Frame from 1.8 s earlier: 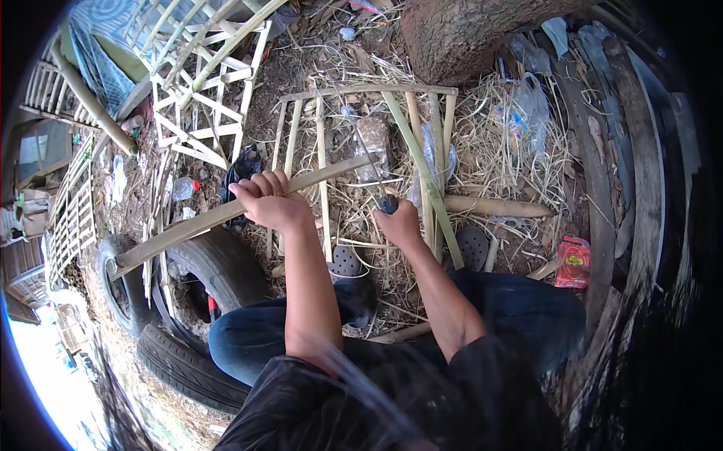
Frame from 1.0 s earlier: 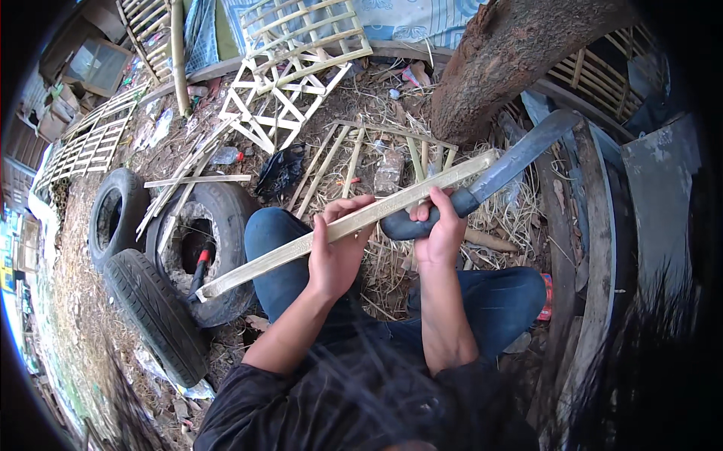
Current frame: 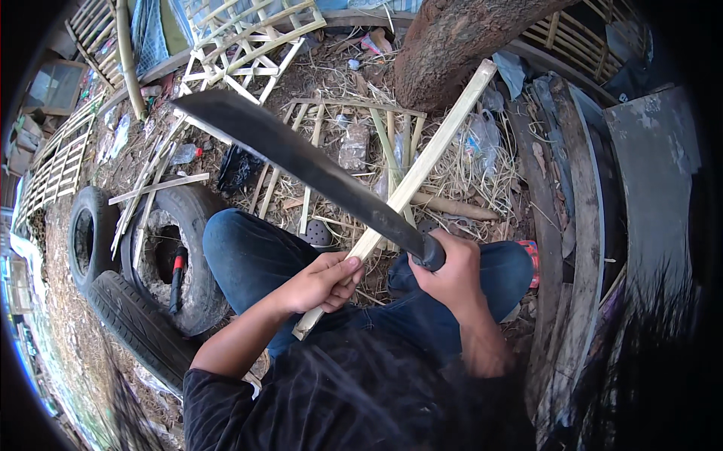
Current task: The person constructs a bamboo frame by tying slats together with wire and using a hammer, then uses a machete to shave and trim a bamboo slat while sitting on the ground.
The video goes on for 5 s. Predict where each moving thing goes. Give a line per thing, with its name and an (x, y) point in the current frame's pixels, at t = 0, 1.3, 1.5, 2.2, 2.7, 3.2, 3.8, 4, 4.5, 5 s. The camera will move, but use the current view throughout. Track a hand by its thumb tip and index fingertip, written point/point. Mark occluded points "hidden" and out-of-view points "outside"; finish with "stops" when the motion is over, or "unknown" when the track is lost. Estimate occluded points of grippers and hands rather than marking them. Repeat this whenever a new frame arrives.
flat bamboo slat: (401, 197) (343, 186) (383, 195) (385, 212) (313, 173) (335, 184) (325, 183) (324, 184) (315, 191) (311, 184)
machete with dark handle: (328, 178) (591, 134) (359, 162) (424, 160) (337, 141) (314, 194) (336, 138) (313, 204) (327, 178) (332, 175)
left hand: (359, 257)/(352, 282) (301, 257)/(301, 283) (334, 258)/(330, 287) (322, 284)/(314, 309) (275, 257)/(282, 282) (288, 263)/(291, 294) (283, 258)/(281, 291) (280, 258)/(285, 292) (278, 258)/(276, 291) unknown
right hand: (413, 253)/(427, 247) (565, 191)/(570, 202) (440, 225)/(456, 216) (503, 190)/(518, 178) (405, 190)/(418, 175) (385, 201)/(386, 177) (404, 156)/(412, 145) (386, 185)/(390, 169) (399, 164)/(405, 156) (396, 166)/(400, 152)

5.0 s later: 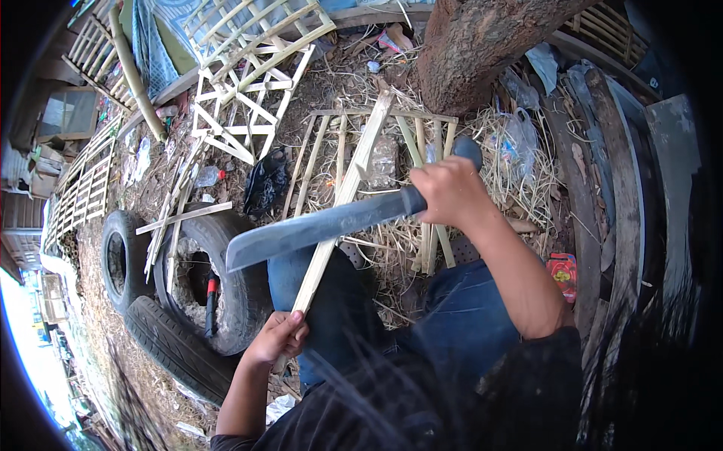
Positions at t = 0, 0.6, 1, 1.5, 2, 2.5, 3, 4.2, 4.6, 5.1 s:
flat bamboo slat: (331, 226) (326, 216) (331, 213) (329, 221) (334, 208) (334, 205) (328, 219) (340, 229) (336, 233) (337, 225)
machete with dark handle: (352, 216) (417, 86) (322, 232) (358, 162) (337, 225) (343, 219) (372, 122) (299, 271) (323, 179) (308, 248)
right hand: (423, 201)/(427, 184) (441, 167)/(452, 173) (394, 240)/(404, 224) (433, 177)/(440, 165) (413, 202)/(415, 186) (416, 197)/(418, 183) (440, 161)/(447, 152) (347, 295)/(377, 258) (379, 218)/(414, 195) (358, 252)/(392, 220)

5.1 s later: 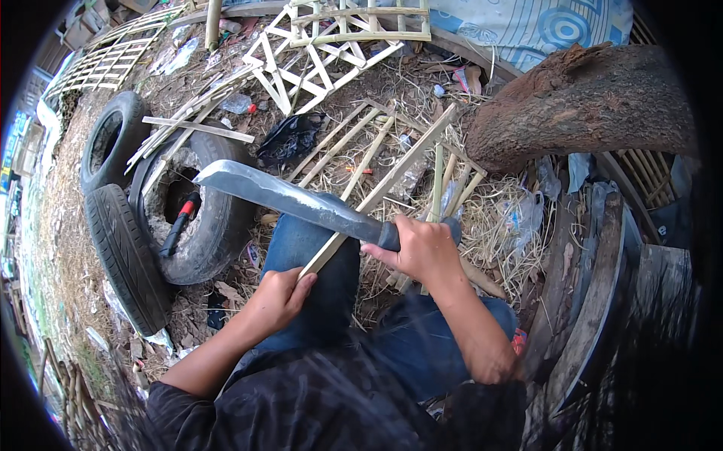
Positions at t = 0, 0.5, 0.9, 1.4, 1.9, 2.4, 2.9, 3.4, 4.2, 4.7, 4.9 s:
flat bamboo slat: (366, 207) (369, 200) (363, 201) (366, 195) (365, 197) (365, 203) (348, 205) (358, 202) (353, 200) (372, 197) (369, 198)
machete with dark handle: (328, 214) (341, 213) (372, 173) (477, 132) (516, 150) (321, 233) (349, 181) (508, 140) (404, 126) (301, 230) (305, 231)
left hand: (313, 276)/(302, 293) (308, 277)/(297, 295) (306, 276)/(295, 294) (302, 277)/(292, 291) (300, 280)/(290, 291) (300, 281)/(285, 282) (291, 280)/(276, 279) (294, 279)/(277, 275) (290, 280)/(275, 283) (297, 275)/(287, 274) (296, 276)/(287, 275)
right hand: (376, 240)/(414, 227) (388, 230)/(425, 220) (406, 215)/(439, 214) (482, 186)/(485, 210) (499, 179)/(492, 207) (359, 274)/(395, 257) (400, 216)/(432, 213) (494, 173)/(496, 202) (431, 209)/(452, 216) (344, 271)/(381, 255) (349, 267)/(387, 250)

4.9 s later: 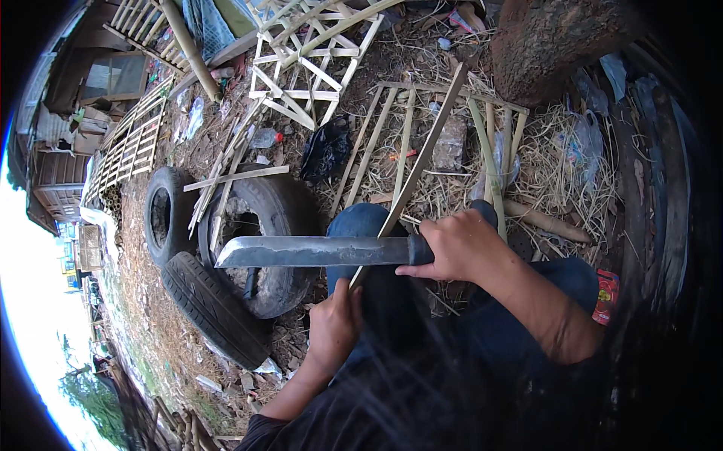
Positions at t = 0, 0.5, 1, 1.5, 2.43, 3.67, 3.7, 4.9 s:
flat bamboo slat: (407, 192) (404, 196) (406, 186) (410, 184) (417, 191) (420, 84) (429, 82) (521, 115)
machete with dark handle: (350, 250) (423, 120) (546, 69) (513, 54) (472, 91) (486, 44) (481, 43) (565, 66)
left hand: (359, 291)/(349, 294) (357, 289)/(346, 295) (357, 284)/(345, 287) (357, 287)/(348, 290) (356, 292)/(349, 295) (400, 261)/(412, 261) (409, 261)/(423, 263) (483, 247)/(495, 239)
right hand: (402, 273)/(440, 241) (490, 169)/(523, 161) (553, 125)/(568, 150) (527, 145)/(545, 162) (529, 144)/(538, 142) (515, 156)/(535, 165) (512, 160)/(530, 169) (514, 177)/(527, 182)

